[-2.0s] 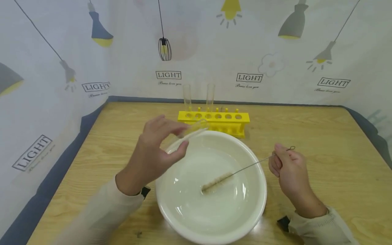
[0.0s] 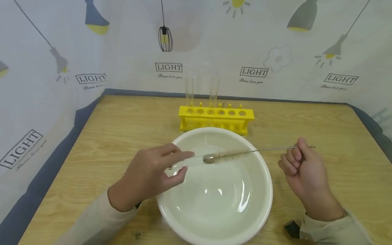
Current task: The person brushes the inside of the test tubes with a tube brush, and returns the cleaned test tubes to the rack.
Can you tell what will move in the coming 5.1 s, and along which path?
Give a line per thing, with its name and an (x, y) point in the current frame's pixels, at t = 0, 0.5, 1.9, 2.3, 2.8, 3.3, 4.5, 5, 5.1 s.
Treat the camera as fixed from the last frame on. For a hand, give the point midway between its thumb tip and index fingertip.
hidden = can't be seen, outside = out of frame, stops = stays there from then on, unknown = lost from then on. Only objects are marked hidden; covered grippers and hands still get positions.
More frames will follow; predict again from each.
wire-handled tube brush: (259, 150) (254, 155) (228, 177) (216, 184) (209, 189) (209, 187) (229, 181) (236, 178) (237, 178)
clear glass test tube: (176, 164) (175, 166) (180, 178) (185, 184) (188, 187) (188, 186) (187, 183) stops
left hand: (189, 159) (192, 163) (203, 177) (208, 183) (210, 188) (210, 186) (206, 182) (204, 179) (204, 179)
right hand: (298, 147) (295, 152) (254, 178) (245, 187) (243, 195) (256, 194) (273, 184) (278, 181) (279, 181)

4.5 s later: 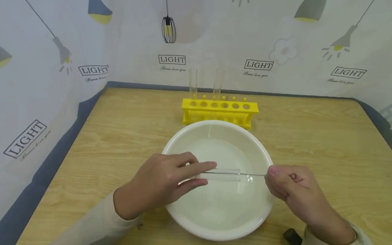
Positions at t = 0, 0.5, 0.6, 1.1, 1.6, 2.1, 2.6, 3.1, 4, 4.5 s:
wire-handled tube brush: (233, 174) (240, 171) (241, 171) (247, 168) (253, 167) (257, 163) (259, 159) (263, 156) (267, 150) (258, 156)
clear glass test tube: (191, 174) (190, 172) (190, 172) (190, 171) (188, 170) (188, 167) (184, 164) (182, 162) stops
left hand: (210, 173) (208, 171) (207, 171) (206, 170) (205, 169) (204, 167) (202, 163) (200, 161) stops
right hand: (278, 177) (283, 174) (284, 174) (290, 171) (295, 168) (301, 163) (307, 158) (314, 155) (325, 148) (308, 154)

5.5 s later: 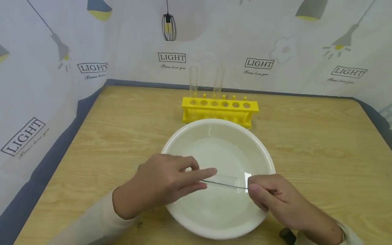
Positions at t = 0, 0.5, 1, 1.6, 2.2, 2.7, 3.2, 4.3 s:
wire-handled tube brush: (225, 175) (209, 184) (211, 187) (215, 187) (229, 178) (240, 171) (248, 164) (256, 158)
clear glass test tube: (187, 176) (188, 180) (192, 183) (195, 183) (191, 175) (188, 169) (183, 163) (178, 158)
left hand: (210, 179) (211, 183) (213, 185) (215, 186) (209, 175) (206, 170) (201, 164) (196, 159)

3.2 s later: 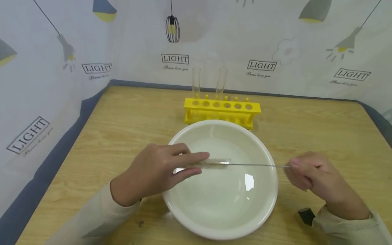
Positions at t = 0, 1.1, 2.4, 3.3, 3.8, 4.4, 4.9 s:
wire-handled tube brush: (250, 165) (257, 159) (220, 181) (208, 190) (222, 185) (240, 176) (248, 169)
clear glass test tube: (185, 163) (180, 158) (184, 174) (190, 183) (190, 177) (185, 171) (181, 163)
left hand: (203, 164) (198, 159) (208, 176) (211, 187) (209, 181) (204, 173) (200, 166)
right hand: (296, 169) (306, 163) (262, 194) (247, 205) (259, 197) (286, 181) (296, 173)

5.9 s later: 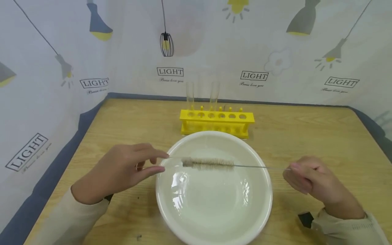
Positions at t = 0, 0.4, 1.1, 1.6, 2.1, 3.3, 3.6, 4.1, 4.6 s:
wire-handled tube brush: (250, 167) (248, 165) (243, 161) stops
clear glass test tube: (149, 161) (138, 131) (193, 75) (199, 79) (203, 90) (202, 101) stops
clear glass test tube: (213, 103) (213, 103) (213, 103) (213, 103) (213, 103) (213, 103) (213, 103) (214, 102) (212, 87)
left hand: (166, 163) (155, 129) (199, 75) (203, 75) (206, 89) (206, 101) (209, 88) (218, 94) (213, 79)
right hand: (296, 171) (291, 171) (284, 169) (279, 171) stops

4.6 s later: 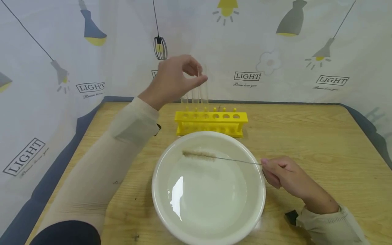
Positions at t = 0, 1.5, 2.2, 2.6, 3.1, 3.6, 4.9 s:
wire-handled tube brush: (235, 161) (240, 161) (248, 150) (251, 148) (252, 149) (251, 148) (238, 160)
clear glass test tube: (204, 88) (151, 155) (153, 160) (153, 159) (151, 161) (151, 160) (158, 167)
left hand: (204, 80) (169, 146) (176, 154) (177, 155) (179, 157) (180, 155) (188, 165)
right hand: (269, 168) (268, 160) (284, 151) (289, 150) (291, 150) (289, 150) (277, 158)

